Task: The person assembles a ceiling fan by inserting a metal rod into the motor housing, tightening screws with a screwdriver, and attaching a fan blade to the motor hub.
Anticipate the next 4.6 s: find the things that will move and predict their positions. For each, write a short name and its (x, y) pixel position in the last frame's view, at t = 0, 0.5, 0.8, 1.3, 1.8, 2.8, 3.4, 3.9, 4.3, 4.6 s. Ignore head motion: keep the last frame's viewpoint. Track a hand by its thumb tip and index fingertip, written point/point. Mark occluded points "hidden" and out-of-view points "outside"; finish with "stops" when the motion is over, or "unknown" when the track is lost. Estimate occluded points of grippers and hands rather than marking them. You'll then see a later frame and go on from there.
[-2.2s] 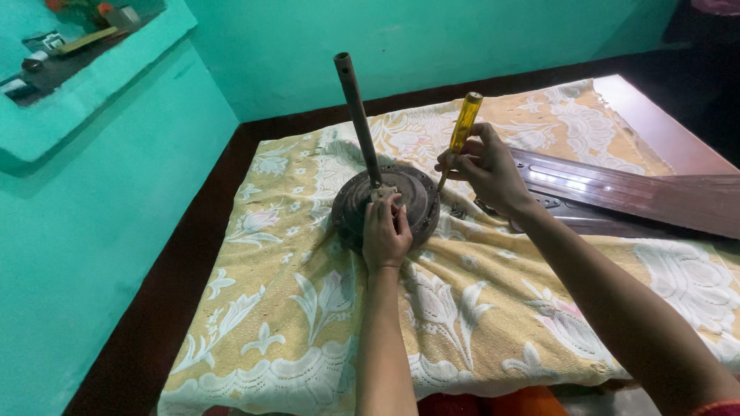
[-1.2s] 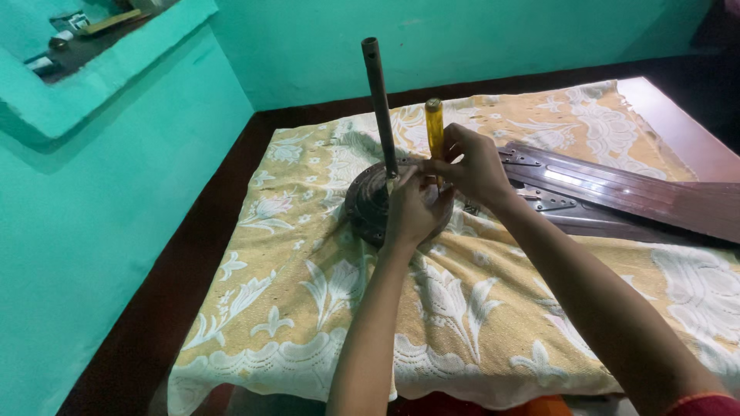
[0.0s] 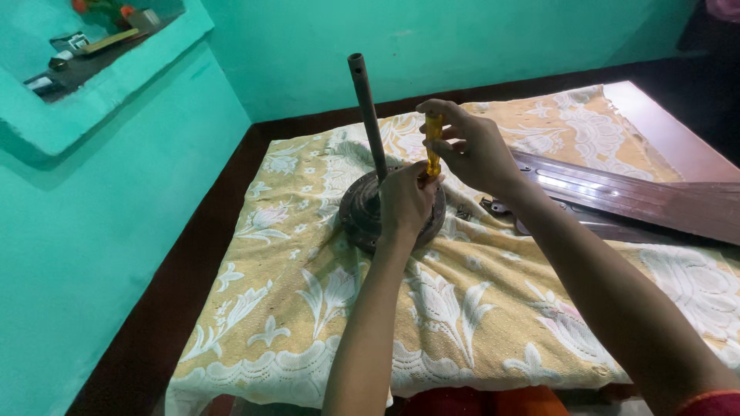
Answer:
yellow-handled screwdriver: (434, 159) (434, 157) (433, 157) (425, 157) (400, 159) (426, 157) stops
left hand: (440, 175)/(433, 172) (449, 167)/(434, 156) (453, 161)/(424, 132) (431, 155)/(419, 138) (407, 157)/(394, 141) (435, 160)/(420, 140) (438, 164)/(420, 144) (435, 166)/(419, 146) (436, 159)/(410, 133) (435, 158)/(401, 141)
right hand: (431, 143)/(424, 107) (425, 144)/(429, 107) (431, 132)/(428, 100) (437, 134)/(439, 106) (436, 217)/(431, 220) (430, 196)/(419, 180) (432, 198)/(425, 190) (432, 199)/(427, 195) (441, 172)/(433, 101) (422, 139)/(402, 123)

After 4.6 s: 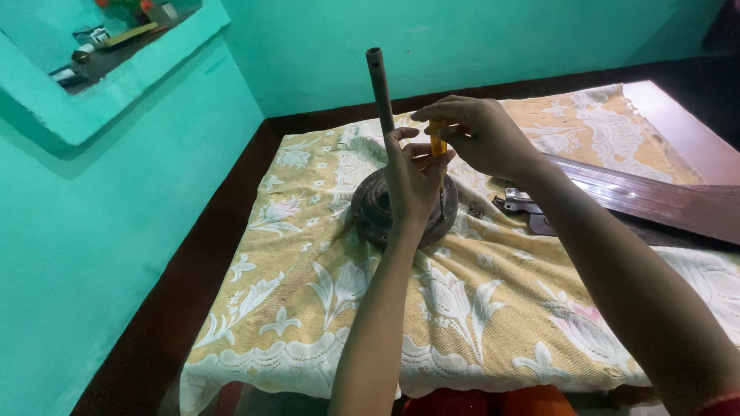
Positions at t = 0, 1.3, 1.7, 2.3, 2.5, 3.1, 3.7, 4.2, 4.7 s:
yellow-handled screwdriver: (439, 154) (387, 157) (390, 157) (392, 158) (389, 157) (390, 156) (388, 157) (408, 156) (431, 156)
left hand: (451, 150)/(417, 132) (397, 141)/(378, 128) (403, 146)/(388, 136) (405, 146)/(391, 136) (402, 146)/(387, 135) (404, 145)/(389, 134) (402, 146)/(387, 134) (424, 148)/(410, 137) (449, 148)/(435, 140)
right hand: (438, 131)/(419, 114) (446, 214)/(441, 206) (447, 208)/(442, 206) (440, 207)/(437, 209) (443, 203)/(454, 210) (441, 207)/(437, 210) (444, 205)/(447, 207) (446, 200)/(431, 186) (444, 196)/(440, 189)

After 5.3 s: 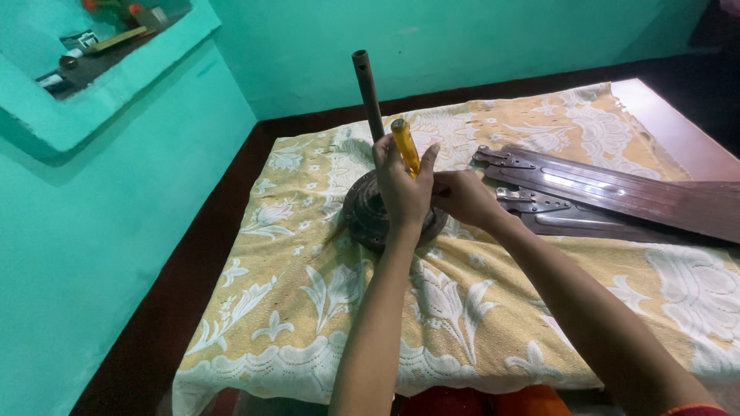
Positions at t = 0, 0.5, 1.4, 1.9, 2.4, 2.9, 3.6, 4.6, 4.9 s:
yellow-handled screwdriver: (412, 164) (433, 154) (424, 155) (426, 155) (421, 151) (423, 150) (420, 149) (433, 134) (445, 212)
left hand: (434, 147)/(407, 136) (446, 152)/(435, 120) (426, 144)/(418, 132) (429, 147)/(419, 130) (434, 149)/(420, 132) (430, 149)/(418, 139) (434, 191)/(431, 181) (396, 185)/(357, 175) (399, 198)/(373, 189)
right hand: (429, 198)/(428, 192) (436, 143)/(417, 98) (416, 126)/(411, 99) (412, 120)/(414, 99) (408, 118)/(411, 103) (409, 116)/(410, 99) (405, 117)/(413, 103) (407, 123)/(412, 94) (428, 216)/(424, 208)

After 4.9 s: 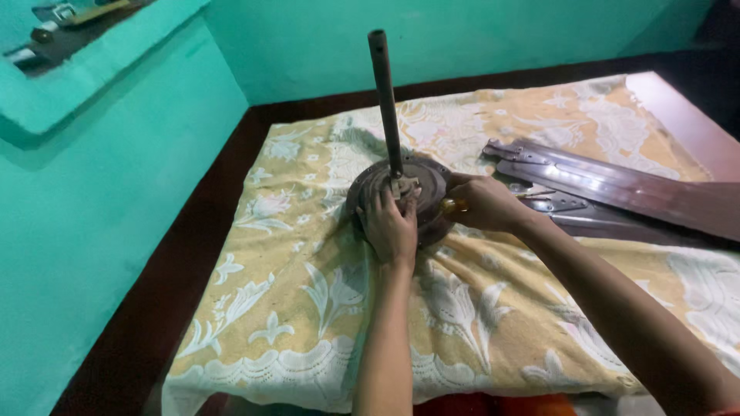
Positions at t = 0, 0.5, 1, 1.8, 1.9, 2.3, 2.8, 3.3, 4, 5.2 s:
yellow-handled screwdriver: (465, 208) (459, 209) (468, 210) (516, 180) (536, 200) (539, 250) stops
round fan motor housing with metal rod: (401, 202) (406, 193) (406, 194) (403, 196) (401, 195) (413, 195) stops
small dark screw: hidden hidden hidden hidden hidden hidden hidden hidden (488, 188) (460, 198)
left hand: (417, 193)/(388, 182) (410, 187)/(389, 185) (403, 190)/(379, 174) (432, 163)/(387, 169) (420, 167)/(387, 170) (423, 185)/(404, 165) (418, 176)/(403, 155) (424, 175)/(391, 168) (428, 184)/(383, 156) (426, 174)/(378, 161)
right hand: (448, 213)/(444, 204) (449, 217)/(457, 211) (454, 219)/(458, 209) (488, 182)/(500, 159) (487, 200)/(501, 177) (494, 239)/(492, 231) (512, 185)/(504, 176) (501, 195)/(499, 193) (495, 185)/(488, 182) (466, 198)/(458, 193)

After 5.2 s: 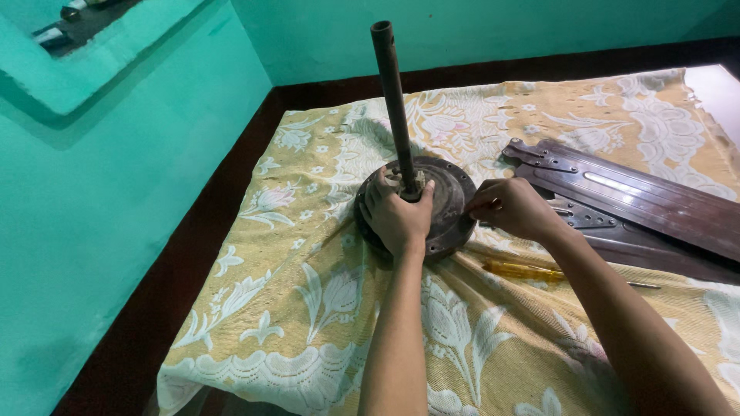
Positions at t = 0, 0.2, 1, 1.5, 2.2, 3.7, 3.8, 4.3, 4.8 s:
yellow-handled screwdriver: (553, 275) (553, 275) (548, 224) (545, 147) (534, 155) (522, 154) stops
right hand: (475, 214)/(466, 208) (474, 213)/(465, 209) (520, 221)/(512, 219) (574, 128)/(588, 117) (557, 142)/(562, 125) (555, 131)/(558, 99) (558, 129)/(563, 99) (558, 125)/(561, 98) (552, 126)/(555, 100)

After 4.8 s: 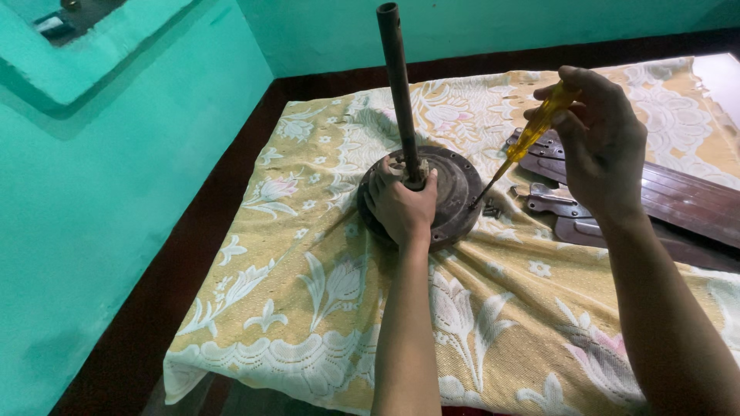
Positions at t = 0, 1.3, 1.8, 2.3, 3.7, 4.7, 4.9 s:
yellow-handled screwdriver: (528, 139) (483, 130) (470, 130) (485, 125) (471, 140) (500, 137) (489, 142)
right hand: (558, 108)/(562, 81) (478, 91)/(479, 60) (471, 77)/(468, 63) (485, 86)/(482, 51) (460, 107)/(464, 73) (482, 94)/(493, 75) (496, 103)/(482, 57)

